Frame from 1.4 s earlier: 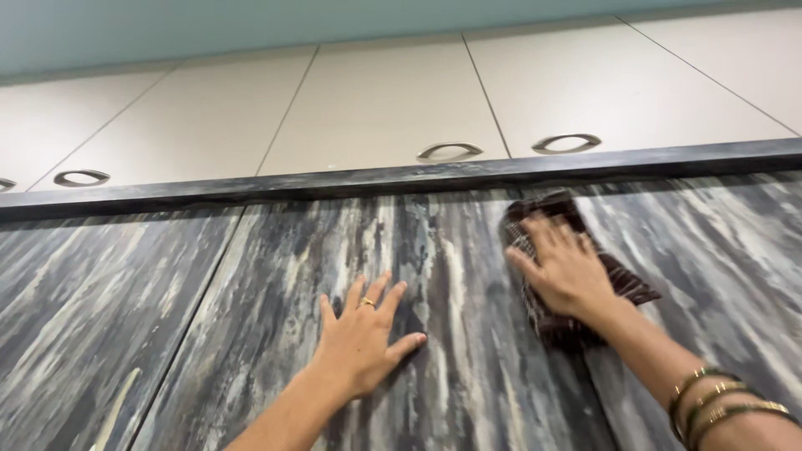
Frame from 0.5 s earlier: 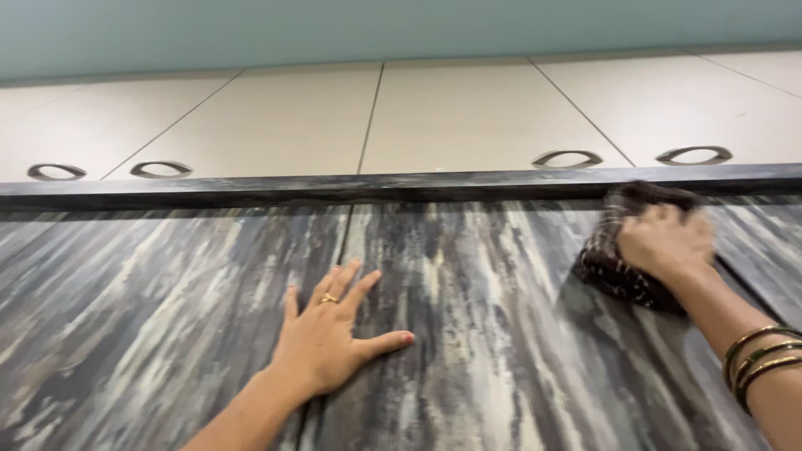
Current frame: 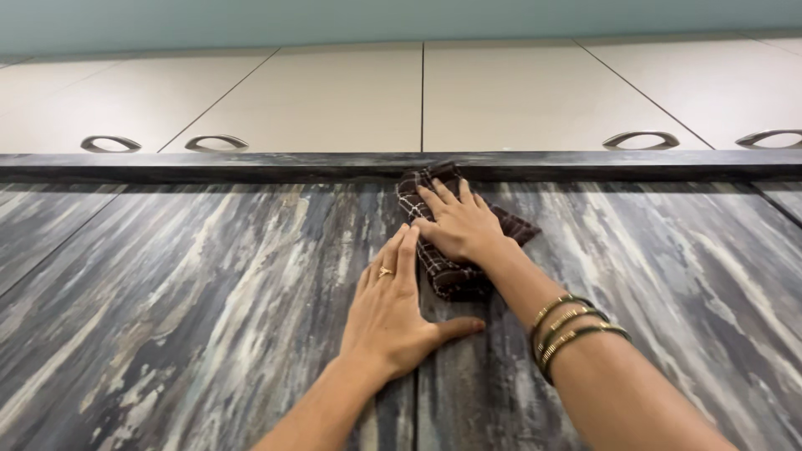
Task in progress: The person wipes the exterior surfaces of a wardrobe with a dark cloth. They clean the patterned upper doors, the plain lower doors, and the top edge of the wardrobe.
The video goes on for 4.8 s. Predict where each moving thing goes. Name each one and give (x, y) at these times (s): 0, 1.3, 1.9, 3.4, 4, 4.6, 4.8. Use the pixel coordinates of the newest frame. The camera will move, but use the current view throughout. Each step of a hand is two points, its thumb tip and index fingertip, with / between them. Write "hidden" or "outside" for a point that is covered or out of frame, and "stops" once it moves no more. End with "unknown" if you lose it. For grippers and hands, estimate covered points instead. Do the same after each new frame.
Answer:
dark brown checkered cloth: (459, 232) (659, 231) (595, 221) outside (787, 261) (576, 252) (529, 244)
left hand: (482, 321)/(411, 225) (452, 269)/(396, 229) (476, 296)/(435, 241) (720, 372)/(588, 266) (512, 387)/(393, 272) (494, 411)/(382, 296) (492, 413)/(377, 296)
right hand: (423, 220)/(435, 184) (610, 214)/(646, 197) (525, 213)/(549, 183) (770, 298)/(771, 246) (706, 238)/(722, 209) (520, 242)/(533, 205) (473, 241)/(486, 205)

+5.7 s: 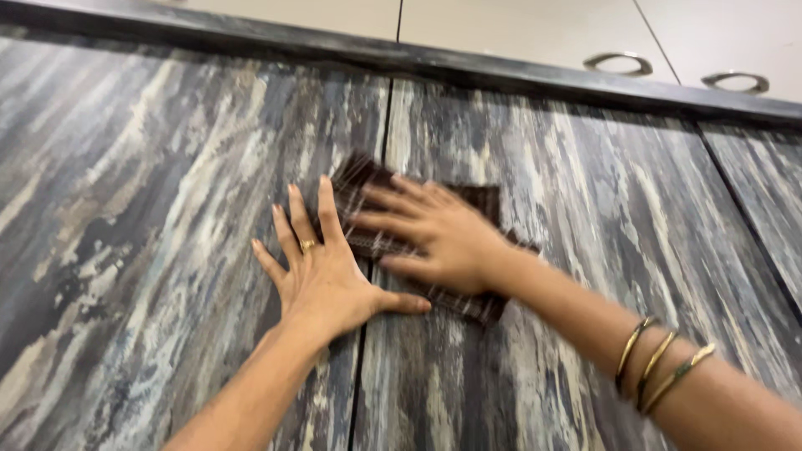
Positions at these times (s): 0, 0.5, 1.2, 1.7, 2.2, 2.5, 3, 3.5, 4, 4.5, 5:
dark brown checkered cloth: (429, 238) (461, 227) (468, 210) (626, 212) (624, 231) (615, 218) (525, 176) (418, 294) (465, 245) (639, 229) (761, 282)
left hand: (423, 307)/(316, 176) (425, 309)/(356, 183) (522, 354)/(425, 227) (771, 406)/(633, 194) outside (780, 409)/(625, 248) (405, 308)/(344, 244) (395, 300)/(317, 234) (399, 302)/(333, 240) (458, 286)/(394, 255) (665, 370)/(613, 285)
right hand: (387, 245)/(374, 197) (439, 236)/(431, 187) (443, 227)/(431, 180) (590, 212)/(606, 173) (591, 208)/(615, 169) (539, 209)/(577, 166) (447, 175)/(462, 133) (376, 302)/(350, 252) (418, 256)/(423, 202) (576, 215)/(605, 177) (704, 269)/(728, 225)

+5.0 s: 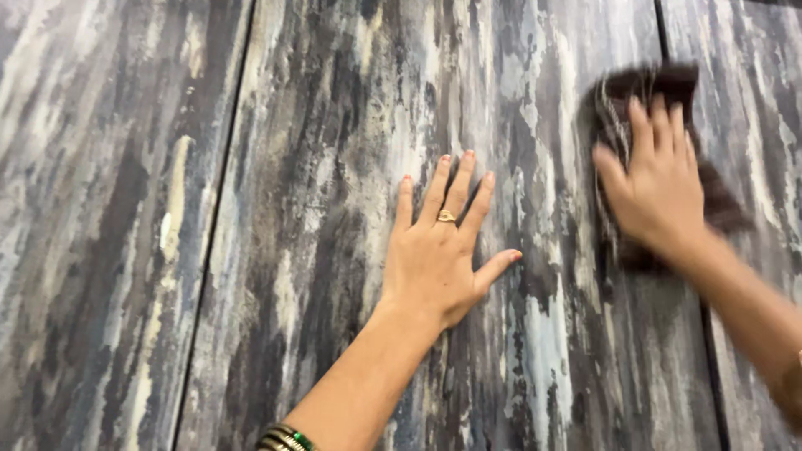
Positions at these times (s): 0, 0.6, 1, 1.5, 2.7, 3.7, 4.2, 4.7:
dark brown checkered cloth: (657, 165) (656, 132) (675, 246) (531, 289) (349, 187) (238, 248) (472, 186) (563, 250)
left hand: (518, 252)/(485, 170) (508, 262)/(489, 186) (504, 269)/(487, 194) (391, 247)/(332, 167) (221, 300)/(184, 219) (176, 303)/(117, 215) (195, 299)/(169, 236) (169, 304)/(160, 264)
right hand: (601, 153)/(643, 103) (589, 125)/(621, 70) (597, 243)/(620, 176) (472, 303)/(475, 222) (297, 200)/(308, 122) (194, 272)/(166, 199) (392, 171)/(442, 122) (505, 184)/(575, 161)

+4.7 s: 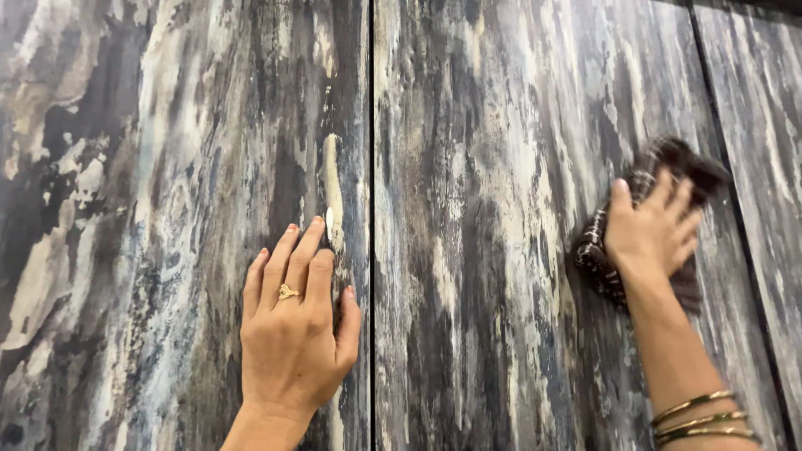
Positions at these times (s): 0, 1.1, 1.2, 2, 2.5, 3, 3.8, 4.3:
dark brown checkered cloth: (649, 225) (709, 192) (692, 218) (740, 262) (766, 353) (653, 285) (597, 234) (519, 173)
left hand: (343, 291)/(327, 255) (561, 226)/(509, 182) (620, 234)/(579, 175) (664, 273)/(637, 202) (665, 273)/(635, 206) (611, 240)/(570, 185) (396, 333)/(381, 260) (392, 336)/(379, 265)
right hand: (600, 172)/(652, 152) (641, 176)/(670, 132) (639, 215)/(664, 162) (686, 256)/(720, 202) (695, 355)/(724, 290) (609, 306)/(606, 239) (553, 264)/(537, 200) (471, 193)/(481, 127)

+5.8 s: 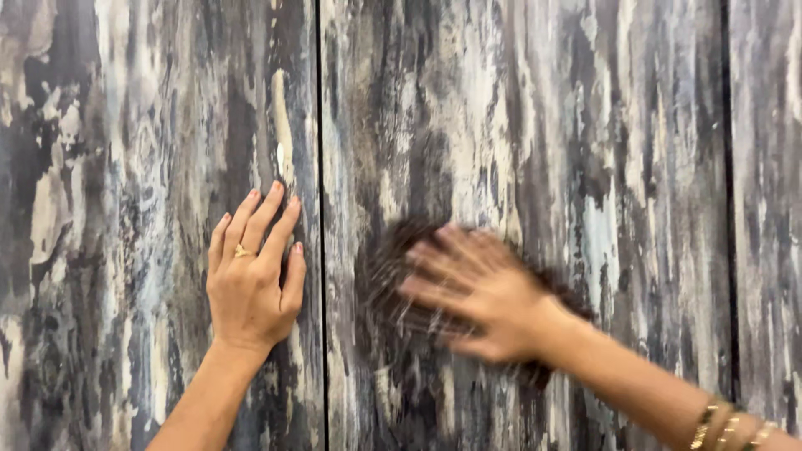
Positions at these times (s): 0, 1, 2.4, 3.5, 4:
dark brown checkered cloth: (470, 303) (566, 313) (707, 300) (591, 295) (445, 285)
left hand: (298, 245)/(293, 199) (479, 240)/(426, 183) (628, 330)/(594, 268) (341, 402)/(317, 343) (337, 407)/(287, 351)
right hand: (441, 319)/(422, 256) (541, 333)/(515, 281) (641, 289)/(686, 239) (521, 311)/(543, 248) (396, 313)/(393, 246)

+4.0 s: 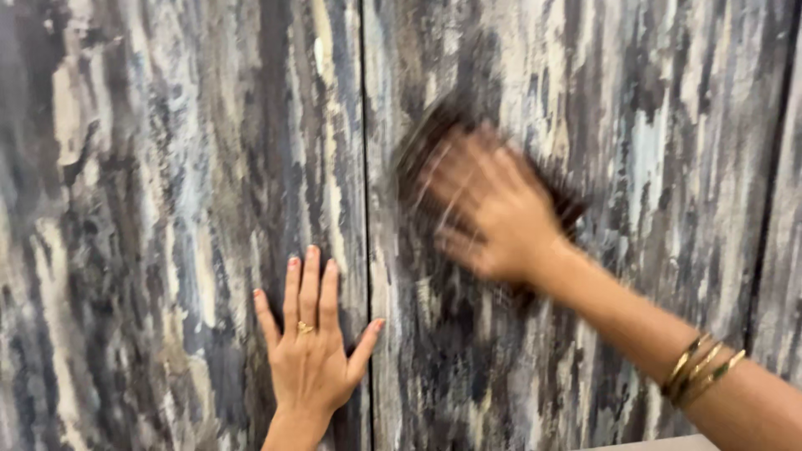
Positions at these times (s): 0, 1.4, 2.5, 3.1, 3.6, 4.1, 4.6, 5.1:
dark brown checkered cloth: (486, 200) (591, 214) (718, 282) (726, 267) (724, 289) (706, 356) (671, 375) (546, 399)
left hand: (375, 318)/(326, 264) (339, 322)/(312, 279) (639, 349)/(615, 282) (627, 360)/(622, 300) (625, 360)/(620, 304) (637, 372)/(616, 312) (472, 385)/(432, 337) (375, 426)/(324, 379)
right hand: (435, 228)/(433, 161) (518, 242)/(547, 180) (667, 280)/(719, 237) (675, 269)/(727, 224) (681, 291)/(723, 248) (664, 344)/(714, 307) (613, 365)/(648, 317) (496, 402)/(502, 345)

